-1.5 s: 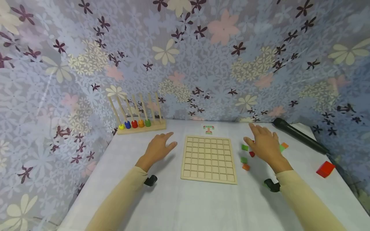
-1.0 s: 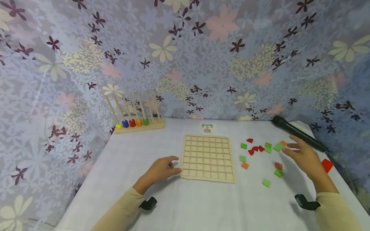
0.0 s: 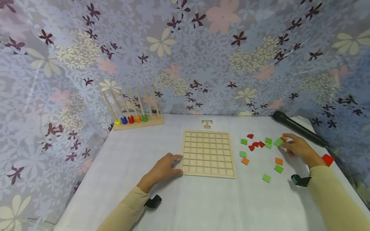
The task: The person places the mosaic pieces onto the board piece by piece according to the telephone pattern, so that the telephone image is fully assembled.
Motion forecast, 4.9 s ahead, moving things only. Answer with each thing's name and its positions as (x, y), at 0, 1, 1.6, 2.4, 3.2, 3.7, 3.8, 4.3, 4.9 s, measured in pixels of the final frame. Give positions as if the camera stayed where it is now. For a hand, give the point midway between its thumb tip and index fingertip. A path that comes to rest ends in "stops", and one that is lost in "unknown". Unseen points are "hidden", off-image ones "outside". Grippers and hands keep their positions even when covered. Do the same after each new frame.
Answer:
light green square tile: (280, 141) (283, 145) (284, 145) (265, 136) (225, 140) (220, 145) stops
right hand: (285, 139) (286, 145) (288, 146) (267, 135) (230, 139) (224, 144) (224, 145) (223, 145) (232, 137)

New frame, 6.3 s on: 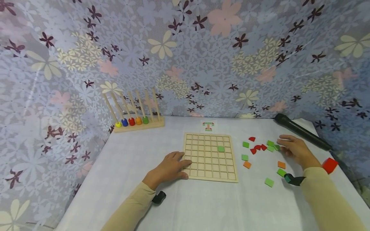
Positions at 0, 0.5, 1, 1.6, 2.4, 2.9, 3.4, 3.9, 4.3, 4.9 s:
red quarter-circle tile: (252, 139) (252, 139) (252, 139) (252, 139) (252, 139) (252, 139) (254, 132) (245, 125) (234, 129) (223, 136)
right hand: (280, 138) (276, 142) (275, 144) (293, 137) (258, 136) (257, 139) (255, 131) (248, 125) (237, 129) (227, 137)

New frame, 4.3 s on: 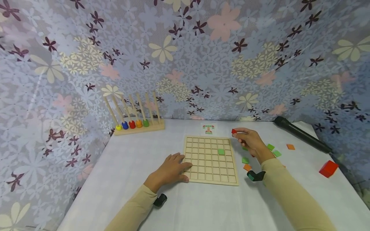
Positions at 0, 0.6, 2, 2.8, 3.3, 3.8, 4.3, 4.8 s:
red quarter-circle tile: (234, 132) (223, 139) (221, 147) stops
green square tile: (271, 147) (271, 147) (271, 147) (271, 147) (271, 147) (270, 147) (273, 140) (260, 132)
right hand: (237, 131) (227, 139) (244, 135) (278, 140) (276, 144) (275, 146) (274, 138) (263, 130)

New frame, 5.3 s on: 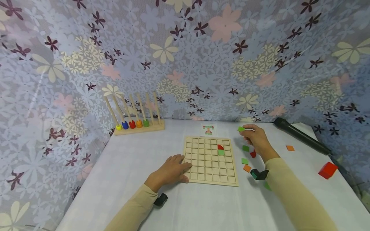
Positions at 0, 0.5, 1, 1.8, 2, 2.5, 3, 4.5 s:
green square tile: (241, 129) (229, 131) (221, 133) (214, 146) stops
right hand: (245, 129) (233, 130) (225, 133) (217, 145) (218, 146) (223, 140) (249, 136) (249, 148)

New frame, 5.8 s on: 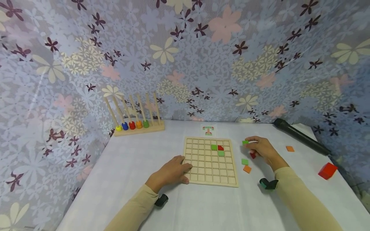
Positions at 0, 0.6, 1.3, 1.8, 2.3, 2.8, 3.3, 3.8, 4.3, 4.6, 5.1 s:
green square tile: (245, 142) (241, 140) (235, 137) (227, 137) (213, 140) (207, 145) stops
right hand: (248, 141) (244, 140) (238, 136) (231, 136) (218, 139) (212, 146) (219, 142) (257, 140) (286, 145) (288, 161) (286, 175)

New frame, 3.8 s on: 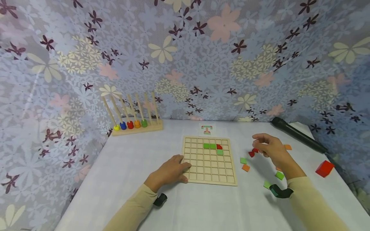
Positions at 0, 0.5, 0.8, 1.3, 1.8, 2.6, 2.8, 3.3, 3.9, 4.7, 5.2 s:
green square tile: (280, 175) (280, 175) (280, 175) (279, 176) (276, 175) (272, 174) (272, 174) (272, 175) (272, 163) (262, 155) (256, 152)
right hand: (255, 139) (284, 144) (286, 160) (284, 173) (283, 176) (275, 173) (274, 173) (274, 173) (272, 161) (264, 153) (258, 150)

